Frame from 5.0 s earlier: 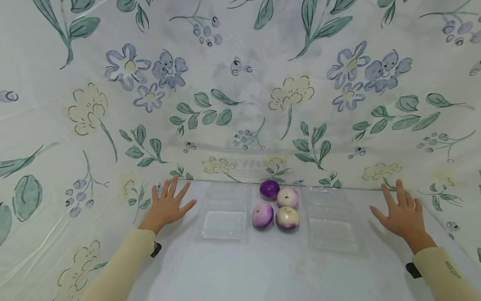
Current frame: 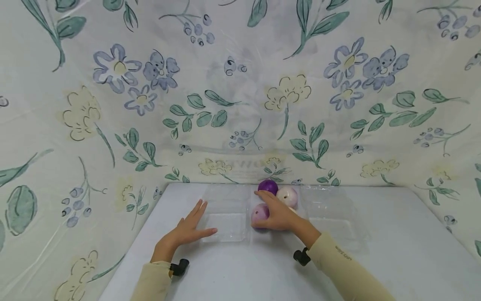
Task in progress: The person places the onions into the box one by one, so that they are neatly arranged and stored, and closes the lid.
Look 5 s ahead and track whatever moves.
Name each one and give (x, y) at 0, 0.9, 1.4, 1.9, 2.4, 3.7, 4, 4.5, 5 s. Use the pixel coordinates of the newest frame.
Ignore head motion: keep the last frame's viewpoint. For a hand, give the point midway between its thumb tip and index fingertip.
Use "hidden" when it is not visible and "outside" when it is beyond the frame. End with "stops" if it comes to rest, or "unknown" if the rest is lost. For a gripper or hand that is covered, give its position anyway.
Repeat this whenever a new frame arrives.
light purple and white onion: (261, 217) (261, 217) (261, 217) (261, 219) (265, 206) (275, 203) (267, 200) (254, 201) (240, 207)
right hand: (241, 206) (253, 209) (247, 212) (244, 217) (248, 204) (259, 201) (251, 197) (237, 199) (224, 205)

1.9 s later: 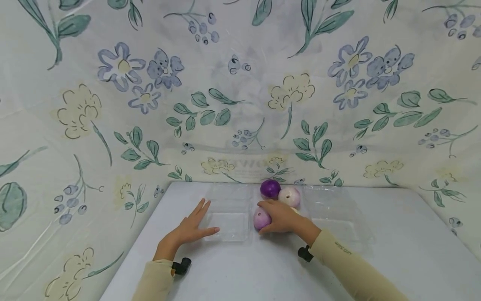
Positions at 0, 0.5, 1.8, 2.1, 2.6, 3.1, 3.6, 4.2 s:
light purple and white onion: (264, 218) (267, 205) (278, 203) (270, 199) (256, 200) (243, 206) (233, 209) (222, 212)
right hand: (246, 217) (251, 203) (261, 200) (254, 196) (240, 197) (227, 203) (218, 207) (208, 209)

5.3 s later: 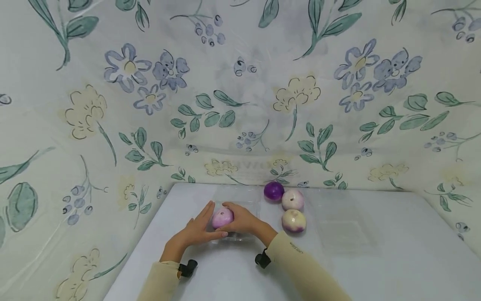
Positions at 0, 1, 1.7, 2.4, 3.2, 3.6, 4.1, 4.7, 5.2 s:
right hand: (208, 214) (209, 214) (219, 203) (234, 193) (247, 186) (253, 182) (257, 185) (258, 190) (257, 197)

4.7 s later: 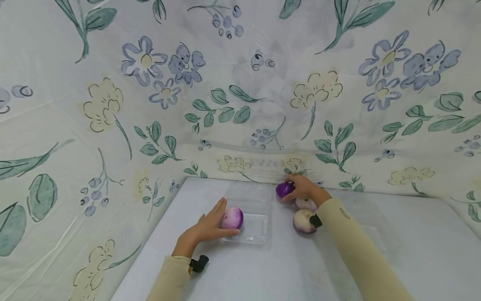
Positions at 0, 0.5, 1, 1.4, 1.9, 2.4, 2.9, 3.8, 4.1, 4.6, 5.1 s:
dark purple onion: (285, 192) (283, 197) (285, 191) (291, 186) (292, 189) (285, 195) (274, 203) (257, 217) stops
right hand: (270, 188) (269, 195) (271, 190) (274, 185) (273, 187) (266, 192) (255, 200) (241, 214) (239, 216) stops

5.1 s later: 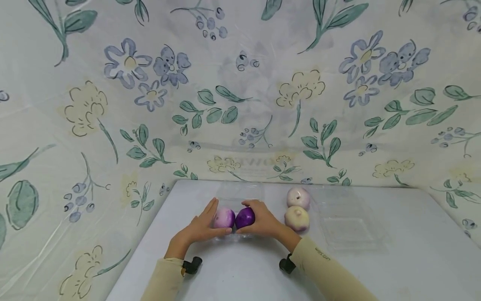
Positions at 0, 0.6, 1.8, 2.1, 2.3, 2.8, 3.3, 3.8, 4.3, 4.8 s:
right hand: (228, 216) (229, 213) (244, 193) (244, 193) (246, 193) stops

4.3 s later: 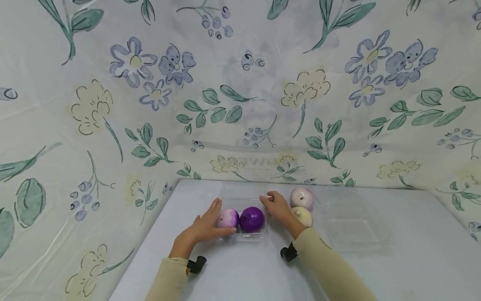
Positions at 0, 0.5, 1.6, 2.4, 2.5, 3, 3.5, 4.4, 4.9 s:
right hand: (252, 194) (252, 194) (252, 196) (254, 199) (255, 199) (255, 197) (256, 199) (259, 216) (258, 217)

